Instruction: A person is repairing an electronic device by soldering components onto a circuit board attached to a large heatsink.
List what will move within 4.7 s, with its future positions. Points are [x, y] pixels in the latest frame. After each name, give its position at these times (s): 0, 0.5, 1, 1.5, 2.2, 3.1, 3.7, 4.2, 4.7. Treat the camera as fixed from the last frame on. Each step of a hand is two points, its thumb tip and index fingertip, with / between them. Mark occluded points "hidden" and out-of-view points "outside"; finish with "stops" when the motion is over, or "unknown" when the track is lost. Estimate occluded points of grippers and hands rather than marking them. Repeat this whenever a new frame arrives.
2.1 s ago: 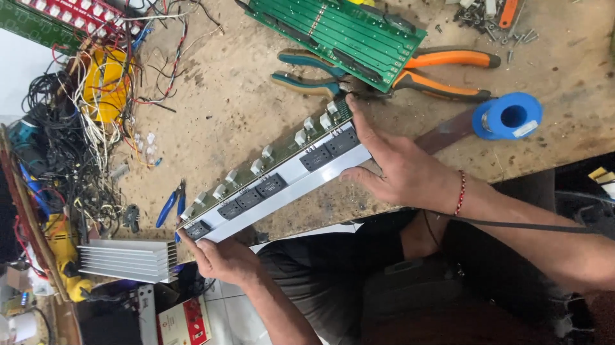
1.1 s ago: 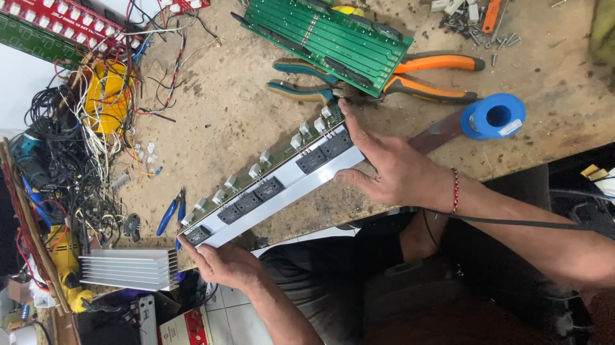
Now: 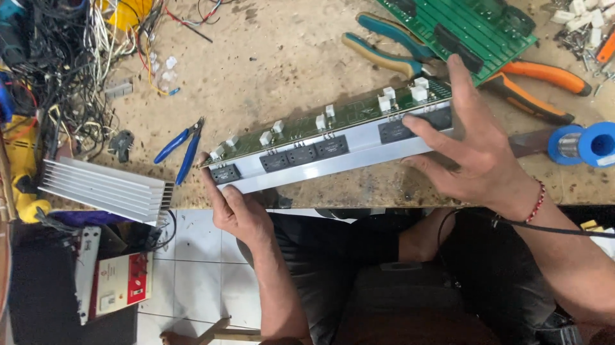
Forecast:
orange-handled soldering iron: hidden hidden hidden hidden hidden hidden hidden [547, 116] [531, 116]
left hand: [225, 189]/[199, 172] [225, 190]/[201, 172] [223, 193]/[190, 182] [399, 158]/[384, 130] [397, 159]/[385, 130] [375, 157]/[404, 120] [371, 165]/[402, 126] [376, 160]/[396, 121] [377, 164]/[395, 120]
right hand: [407, 150]/[408, 123] [397, 158]/[400, 126] [416, 152]/[453, 87] [425, 148]/[456, 83] [425, 145]/[457, 83] outside unknown

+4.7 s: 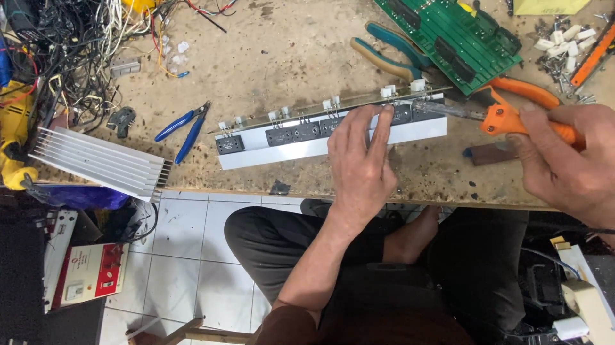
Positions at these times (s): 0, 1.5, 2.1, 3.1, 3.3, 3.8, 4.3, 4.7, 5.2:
long green circuit board with aluminum heatsink: [330, 125] [331, 123] [330, 124] [335, 125] [336, 127] [336, 129] [340, 126] [347, 129] [349, 128]
orange-handled soldering iron: [501, 119] [498, 115] [495, 120] [493, 108] [477, 102] [469, 96] [475, 98] [472, 108] [477, 103]
left hand: [366, 153]/[386, 109] [368, 147]/[401, 110] [367, 150]/[400, 116] [370, 150]/[402, 123] [372, 145]/[388, 122] [381, 141]/[386, 126] [372, 155]/[369, 145] [256, 166]/[200, 166] [319, 162]/[294, 148]
right hand: [519, 134]/[520, 107] [527, 128]/[525, 112] [516, 134]/[521, 115] [482, 135]/[495, 126] [462, 127]/[474, 125] [446, 124]/[453, 116] [440, 122]/[454, 104] [442, 127]/[456, 105] [446, 124]/[461, 110]

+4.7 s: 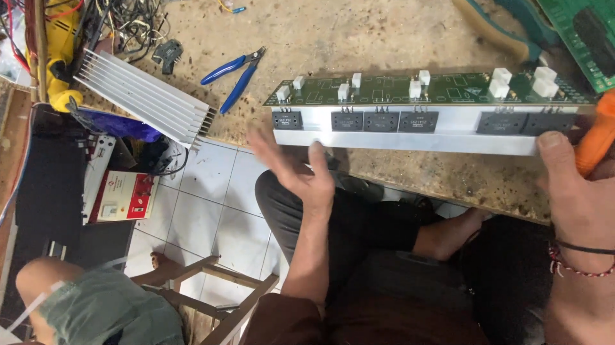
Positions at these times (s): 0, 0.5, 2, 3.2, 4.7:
orange-handled soldering iron: [605, 117] [610, 110] [542, 147] [536, 144] [544, 137]
left hand: [314, 142]/[255, 131] [390, 151]/[367, 131] [393, 134]/[417, 113] [393, 135]/[418, 115] [414, 148]/[397, 133]
right hand: [550, 134]/[580, 109] [554, 130]/[579, 115] [548, 170]/[570, 137] [538, 164]/[560, 140] [540, 161]/[559, 142]

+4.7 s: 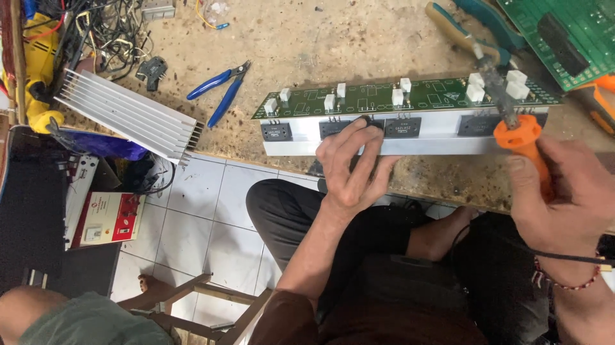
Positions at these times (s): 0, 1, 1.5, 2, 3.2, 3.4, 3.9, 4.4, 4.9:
long green circuit board with aluminum heatsink: [402, 117] [394, 119] [393, 123] [378, 123] [380, 121] [380, 120] [380, 121] [379, 121] [389, 119]
orange-handled soldering iron: [518, 134] [513, 143] [494, 142] [477, 143] [448, 136] [445, 136] [440, 139] [446, 135] [449, 135]
left hand: [399, 150]/[382, 137] [369, 150]/[330, 135] [367, 155]/[323, 138] [369, 150]/[293, 147] [366, 149]/[333, 122] [361, 149]/[330, 122] [360, 150]/[332, 122] [355, 149]/[335, 119] [341, 141]/[342, 121]
right hand: [517, 157]/[532, 138] [522, 170]/[531, 137] [501, 169]/[520, 133] [485, 168]/[499, 134] [464, 151]/[470, 127] [462, 151]/[464, 131] [456, 153]/[457, 135] [466, 159]/[465, 134] [468, 163]/[468, 133]

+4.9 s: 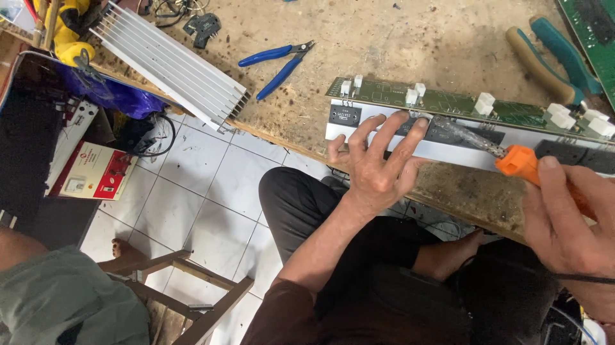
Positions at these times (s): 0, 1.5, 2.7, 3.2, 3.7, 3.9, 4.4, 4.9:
long green circuit board with aluminum heatsink: [474, 132] [468, 137] [444, 130] [443, 130] stops
orange-handled soldering iron: [518, 162] [511, 176] hidden hidden [496, 147] [471, 141] [454, 137] [447, 136]
left hand: [408, 144]/[422, 124] [417, 160]/[383, 137] [412, 153]/[383, 149] [383, 154]/[348, 128] [364, 147]/[353, 113] [367, 142]/[351, 111] [372, 139]/[349, 112] [375, 140]/[350, 112]
right hand: [528, 193]/[545, 163] [518, 207]/[538, 178] unknown

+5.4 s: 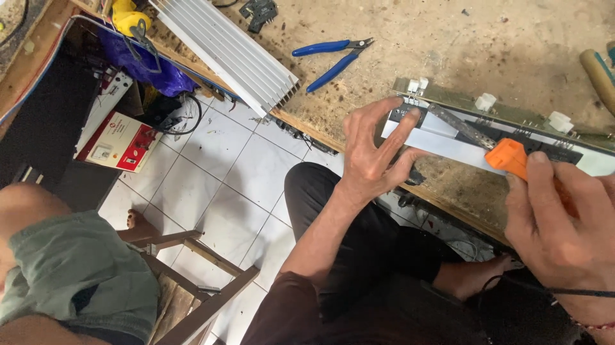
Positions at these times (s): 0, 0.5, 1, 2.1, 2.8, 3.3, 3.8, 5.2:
long green circuit board with aluminum heatsink: [514, 142] [515, 143] [513, 143] [511, 142] [508, 150] [477, 169] [464, 161] [556, 184]
orange-handled soldering iron: [506, 156] [506, 157] [505, 154] [524, 168] outside outside hidden hidden
left hand: [427, 146]/[413, 111] [427, 147]/[417, 110] [427, 147]/[416, 110] [420, 144]/[404, 112] [417, 155]/[397, 130] [391, 163]/[376, 152] [393, 157]/[382, 141] [532, 176]/[562, 114]
right hand: [514, 176]/[533, 158] [513, 175]/[533, 159] [513, 180]/[532, 159] [538, 190]/[555, 175] unknown

